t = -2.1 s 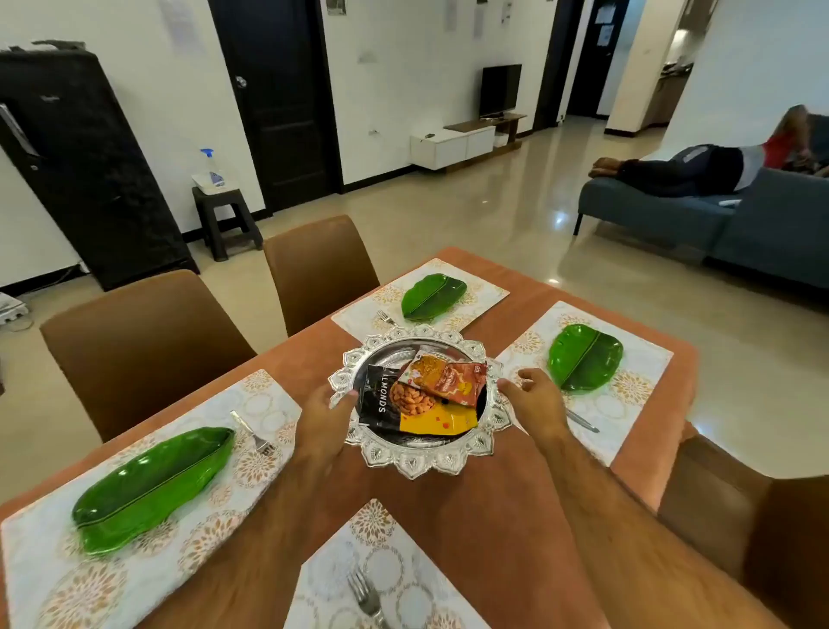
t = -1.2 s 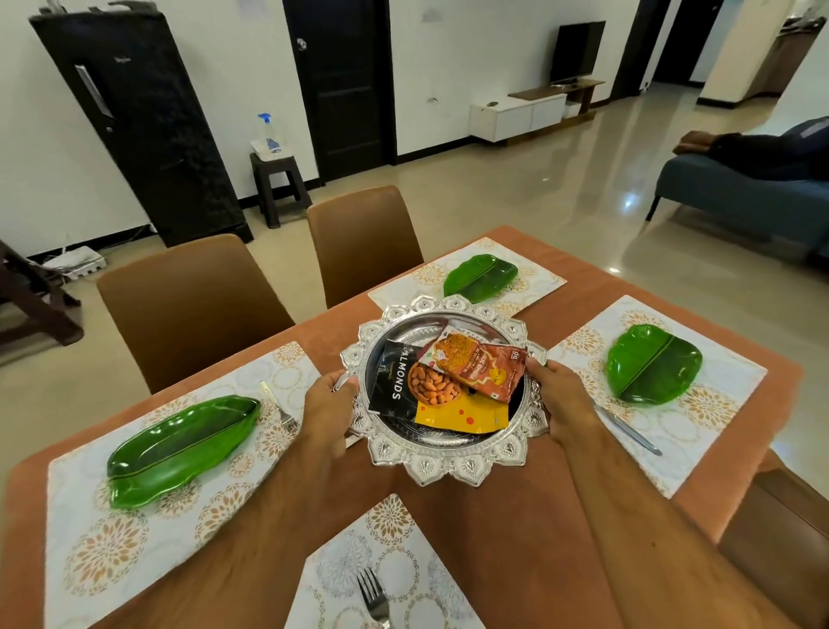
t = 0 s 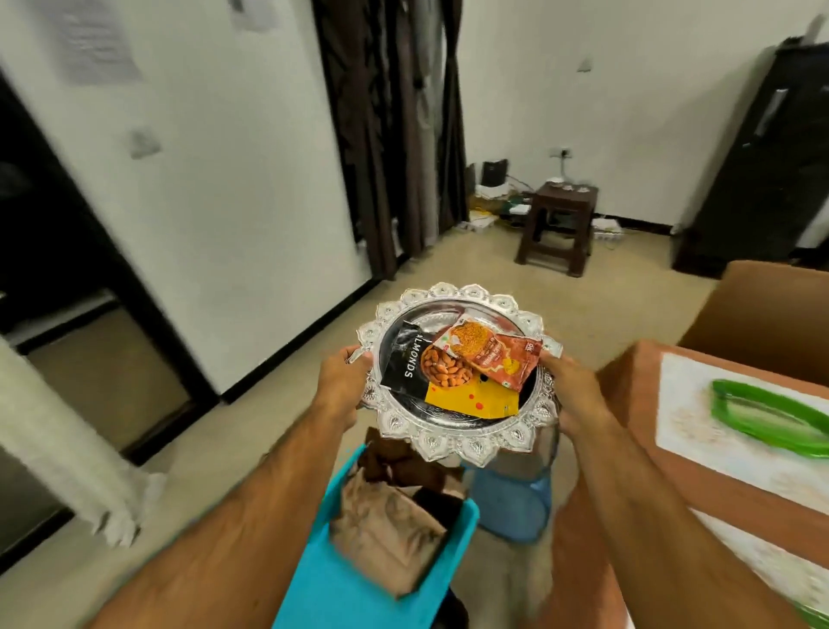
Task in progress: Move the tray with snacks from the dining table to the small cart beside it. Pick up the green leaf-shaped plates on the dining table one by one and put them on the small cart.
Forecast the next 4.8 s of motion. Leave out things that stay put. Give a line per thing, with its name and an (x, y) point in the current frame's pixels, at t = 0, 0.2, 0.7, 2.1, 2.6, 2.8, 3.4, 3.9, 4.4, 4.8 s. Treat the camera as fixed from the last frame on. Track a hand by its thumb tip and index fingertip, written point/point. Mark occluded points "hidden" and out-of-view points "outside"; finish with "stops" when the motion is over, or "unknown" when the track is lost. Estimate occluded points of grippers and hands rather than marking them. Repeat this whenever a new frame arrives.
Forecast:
silver tray with snack packets: (456, 372) (354, 391) (276, 481) (301, 609) (316, 592) (316, 592) (316, 592) hidden hidden hidden
green leaf-shaped plate: (813, 617) (813, 617) (813, 617) (813, 617) (813, 617) (813, 617) (813, 617) (813, 617) outside outside
left hand: (370, 354)/(376, 351) (275, 384)/(282, 381) (190, 497)/(194, 491) outside (260, 576)/(256, 562) (329, 515)/(324, 489) (706, 540)/(695, 518) (806, 614)/(794, 568) (791, 619)/(790, 593) (771, 595)/(785, 595)
right hand: (533, 356)/(523, 359) (443, 365)/(435, 369) (363, 430)/(359, 435) (369, 558)/(366, 558) (368, 517)/(376, 504) (391, 496)/(406, 468) outside outside outside outside

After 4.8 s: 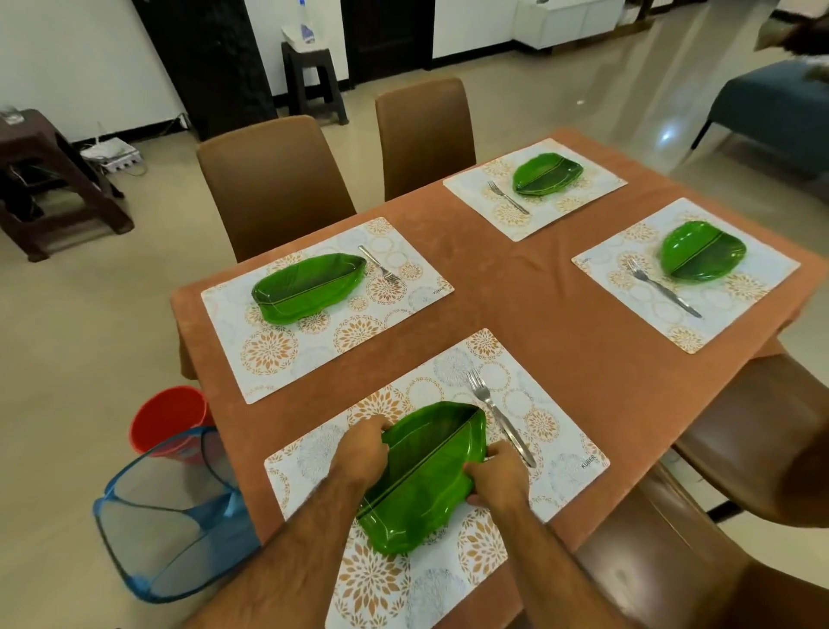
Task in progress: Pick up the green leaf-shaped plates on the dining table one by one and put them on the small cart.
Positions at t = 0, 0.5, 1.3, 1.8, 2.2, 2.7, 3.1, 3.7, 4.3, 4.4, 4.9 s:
green leaf-shaped plate: (422, 475) (428, 449) (388, 402) (334, 328) (317, 298) (317, 295) (316, 295) (355, 317) (525, 420) (557, 440) outside
left hand: (382, 442)/(389, 426) (390, 435)/(392, 420) (355, 377)/(356, 359) (302, 296)/(305, 280) (288, 269)/(291, 259) (288, 264)/(293, 258) (287, 265)/(292, 260) (327, 291)/(317, 299) (493, 411)/(489, 404) (527, 423)/(516, 417) (822, 544)/(791, 522)
right hand: (471, 469)/(480, 457) (477, 423)/(482, 419) (441, 398)/(441, 395) (371, 331)/(371, 333) (343, 302)/(339, 300) (339, 297)/(334, 292) (340, 295)/(336, 288) (387, 298)/(385, 291) (600, 421)/(599, 417) (638, 442)/(637, 441) outside

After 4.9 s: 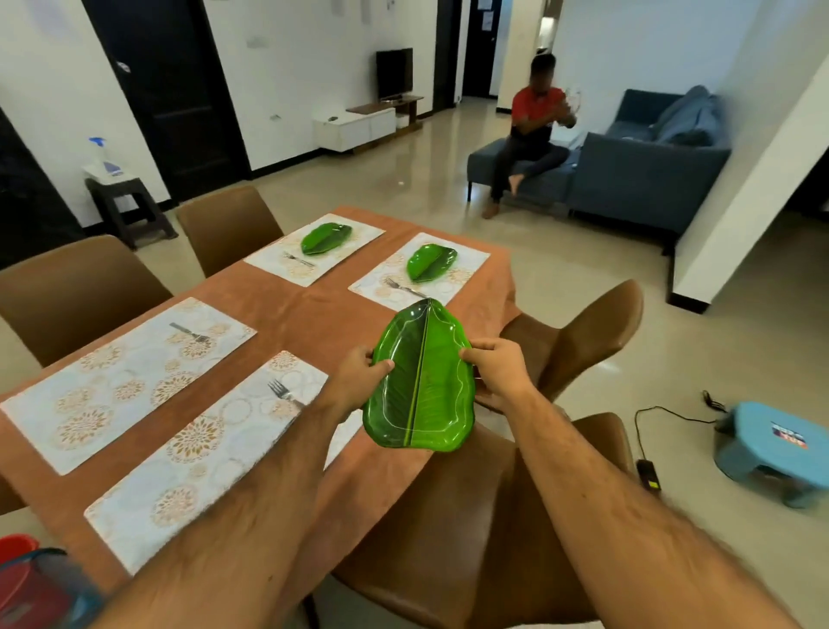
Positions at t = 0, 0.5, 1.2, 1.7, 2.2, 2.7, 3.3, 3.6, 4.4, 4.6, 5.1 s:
green leaf-shaped plate: (420, 376) (613, 368) (621, 272) (610, 225) (559, 210) (523, 202) (479, 208) (454, 219) (431, 258) stops
left hand: (390, 363)/(387, 362) (586, 356)/(568, 364) (610, 258)/(601, 265) (596, 221)/(599, 221) (546, 208)/(542, 212) (517, 202)/(519, 204) (484, 211)/(484, 218) (461, 225)/(467, 226) (442, 263)/(451, 259) (442, 264)/(449, 266) (441, 265)/(448, 268)
right hand: (460, 357)/(453, 353) (646, 348)/(653, 342) (645, 264)/(637, 259) (625, 215)/(619, 211) (569, 197)/(563, 195) (523, 190)/(516, 189) (470, 197)/(462, 197) (440, 211)/(433, 213) (412, 255)/(404, 261) stops

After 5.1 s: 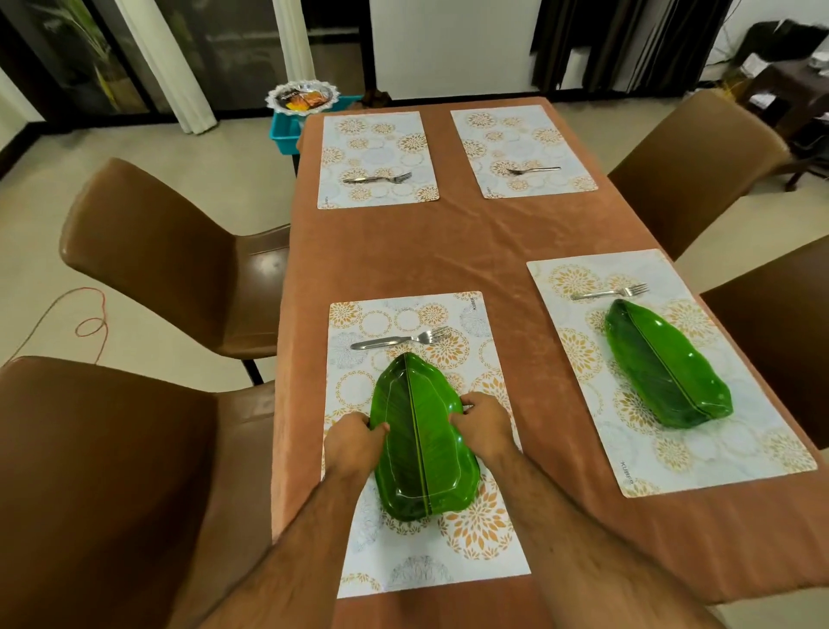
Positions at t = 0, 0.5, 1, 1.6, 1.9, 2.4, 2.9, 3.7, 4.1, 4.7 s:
green leaf-shaped plate: (422, 437) (472, 413) (629, 373) (662, 362) (664, 362) (658, 363) (584, 339) outside outside outside
left hand: (386, 422)/(376, 440) (435, 402)/(425, 407) (595, 363)/(583, 370) (625, 351)/(618, 363) (633, 352)/(623, 366) (634, 354)/(621, 357) (551, 337)/(536, 334) outside outside outside
right hand: (451, 413)/(454, 404) (502, 400)/(498, 386) (660, 359)/(658, 348) (688, 342)/(676, 336) (696, 341)/(681, 337) (680, 348)/(673, 339) (609, 321)/(603, 308) outside outside outside

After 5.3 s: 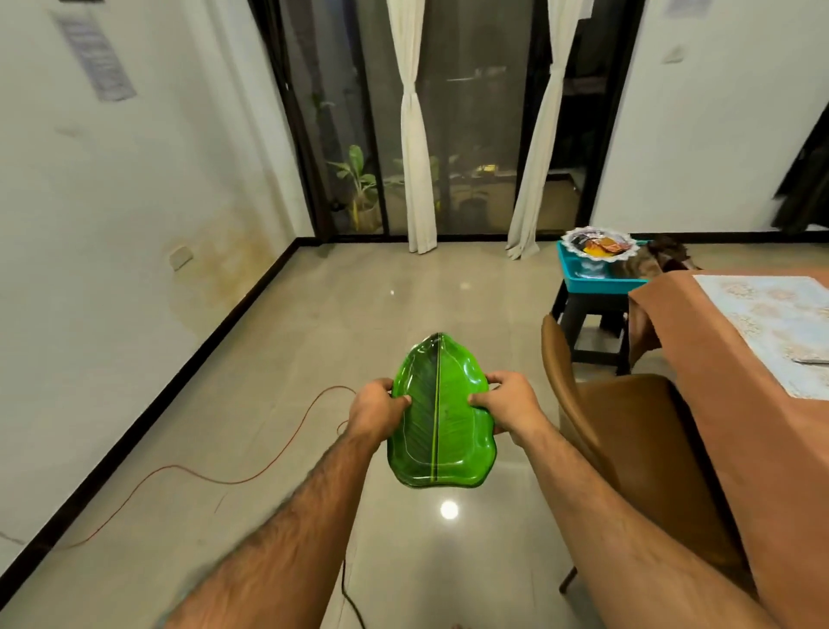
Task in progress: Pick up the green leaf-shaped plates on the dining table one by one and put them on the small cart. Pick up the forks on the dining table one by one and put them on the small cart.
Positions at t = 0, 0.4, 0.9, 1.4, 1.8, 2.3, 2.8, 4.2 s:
green leaf-shaped plate: (439, 411) (450, 288) (492, 217) (552, 198) (588, 190) (600, 203) (604, 228) (605, 203)
left hand: (407, 398)/(405, 395) (430, 279)/(429, 278) (481, 214)/(482, 215) (545, 198)/(546, 198) (581, 190)/(581, 191) (591, 207)/(593, 208) (594, 232)/(597, 232) (637, 200)/(640, 202)
right hand: (468, 403)/(471, 386) (473, 285)/(477, 276) (510, 222)/(518, 220) (568, 209)/(577, 208) (602, 203)/(612, 204) (613, 218)/(618, 215) (615, 241)/(619, 240) (646, 206)/(657, 211)

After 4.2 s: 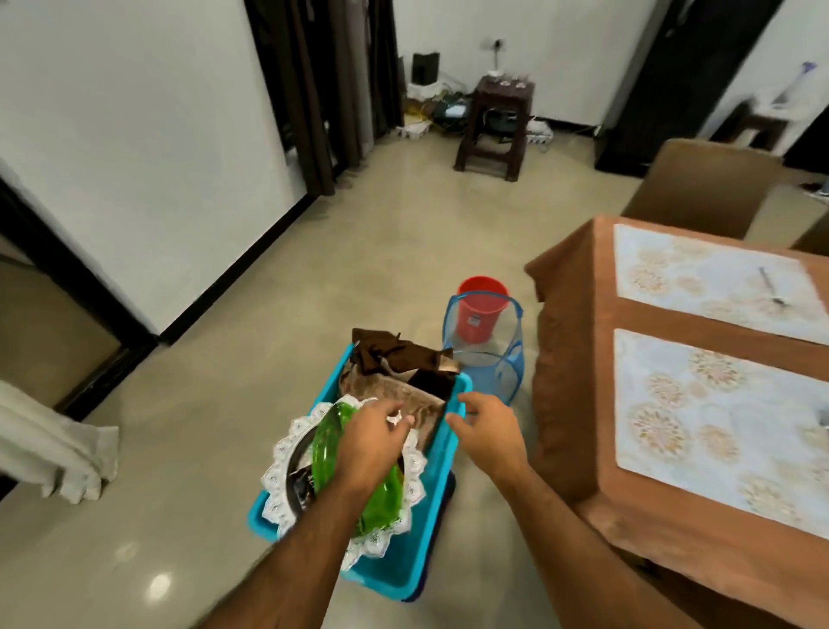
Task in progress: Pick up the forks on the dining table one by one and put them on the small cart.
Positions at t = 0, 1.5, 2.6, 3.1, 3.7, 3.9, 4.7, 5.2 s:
left hand: (410, 415)/(404, 401) outside outside outside outside outside outside outside
right hand: (446, 415)/(454, 399) outside outside outside outside outside outside outside

